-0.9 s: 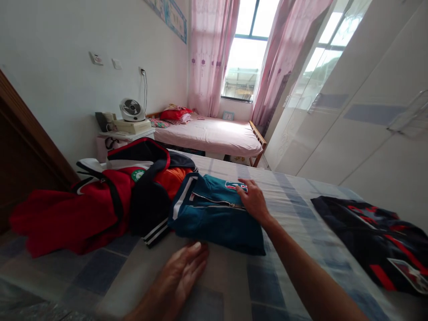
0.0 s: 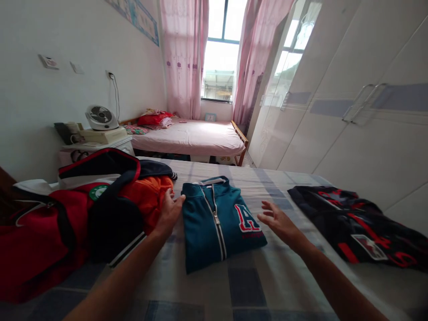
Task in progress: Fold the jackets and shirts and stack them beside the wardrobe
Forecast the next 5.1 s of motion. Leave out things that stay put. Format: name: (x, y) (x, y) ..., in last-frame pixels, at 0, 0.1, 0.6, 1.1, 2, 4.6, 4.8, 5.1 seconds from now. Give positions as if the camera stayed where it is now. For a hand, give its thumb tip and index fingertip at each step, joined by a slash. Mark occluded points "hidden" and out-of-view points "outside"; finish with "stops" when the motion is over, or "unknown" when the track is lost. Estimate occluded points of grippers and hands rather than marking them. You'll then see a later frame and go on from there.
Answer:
teal zip jacket with letter A: (219, 223) (219, 223) (220, 223) (217, 223) (306, 176) (324, 246) stops
left hand: (186, 193)/(181, 187) (192, 196)/(188, 186) (200, 210)/(202, 199) (196, 209)/(195, 197) (191, 209)/(191, 202) unknown
right hand: (258, 209)/(258, 200) (258, 205)/(257, 193) (244, 198)/(242, 194) (241, 193)/(239, 199) (320, 171)/(312, 175) (251, 228)/(248, 216) (251, 228)/(247, 216) (251, 229)/(245, 219)

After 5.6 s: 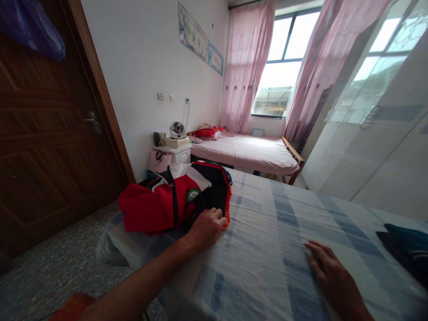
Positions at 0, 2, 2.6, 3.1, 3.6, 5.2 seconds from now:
red jacket with navy sleeves: (177, 198) (313, 253) (308, 257) (314, 257) (287, 274) (281, 237)
left hand: (220, 225)/(224, 224) (248, 206)/(246, 197) (211, 208)/(213, 211) (257, 211)/(252, 209) (210, 233)/(210, 224) (234, 176)/(229, 179)
right hand: (311, 257)/(304, 246) outside (415, 317)/(402, 306) (395, 305)/(383, 298) outside outside

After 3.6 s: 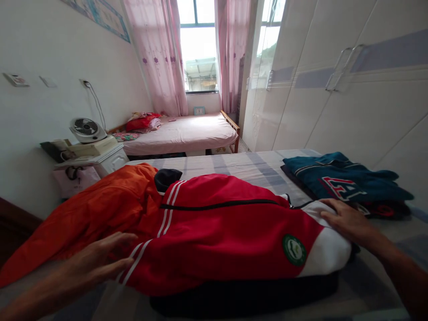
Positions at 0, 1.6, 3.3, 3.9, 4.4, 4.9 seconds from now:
red jacket with navy sleeves: (231, 234) (220, 205) (218, 200) (220, 189) (222, 195) (221, 208)
left hand: (137, 250)/(142, 236) (149, 171)/(151, 176) (173, 156)/(176, 161) (172, 199)/(168, 203) (165, 201)/(165, 200) (154, 227)/(158, 224)
right hand: (322, 207)/(317, 202) (321, 150)/(322, 147) (272, 145)/(272, 149) (280, 185)/(283, 189) (295, 181)/(297, 188) (309, 201)/(309, 204)

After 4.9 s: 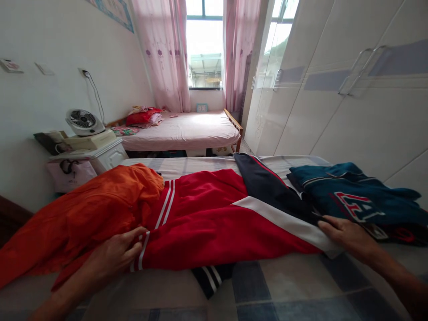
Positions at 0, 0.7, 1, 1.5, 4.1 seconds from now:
red jacket with navy sleeves: (221, 221) (222, 218) (217, 217) (217, 222) (226, 211)
left hand: (144, 241)/(149, 237) (177, 220)/(181, 210) (175, 214)/(179, 208) (179, 182)/(177, 177) (157, 212)/(154, 203)
right hand: (318, 219)/(317, 221) (264, 158)/(259, 156) (305, 285)/(272, 278) (262, 182)/(259, 174) (303, 209)/(303, 193)

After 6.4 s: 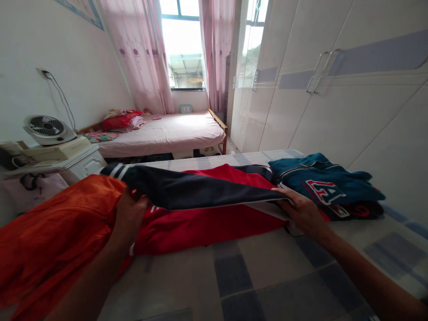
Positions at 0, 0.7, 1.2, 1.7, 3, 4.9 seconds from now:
red jacket with navy sleeves: (211, 205) (214, 205) (212, 206) (213, 190) (217, 224) (221, 231)
left hand: (152, 193)/(148, 183) (141, 215)/(152, 204) (137, 249)/(153, 229) (131, 200)/(136, 185) (165, 204)/(158, 206) (145, 226)/(156, 225)
right hand: (281, 200)/(272, 190) (289, 194)/(284, 189) (284, 227)/(268, 208) (301, 185)/(288, 179) (245, 172)/(248, 173) (283, 201)/(273, 199)

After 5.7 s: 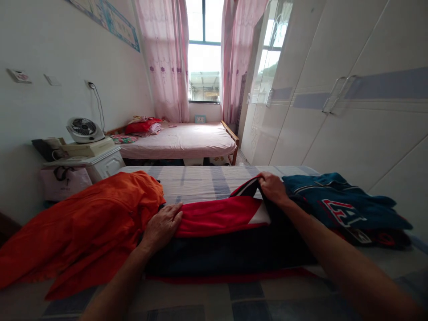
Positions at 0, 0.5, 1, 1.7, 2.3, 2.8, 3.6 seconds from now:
red jacket with navy sleeves: (231, 236) (234, 240) (230, 239) (229, 246) (232, 246) (233, 240) (236, 241)
left hand: (179, 213)/(182, 205) (167, 206)/(172, 206) (247, 273)/(246, 242) outside/(281, 281) outside (252, 277)/(261, 282) (185, 221)/(185, 203)
right hand: (260, 179)/(256, 179) (304, 181)/(293, 178) (322, 276)/(288, 247) (310, 216)/(299, 209) (313, 213)/(303, 211) (313, 210)/(302, 210) (287, 199)/(284, 192)

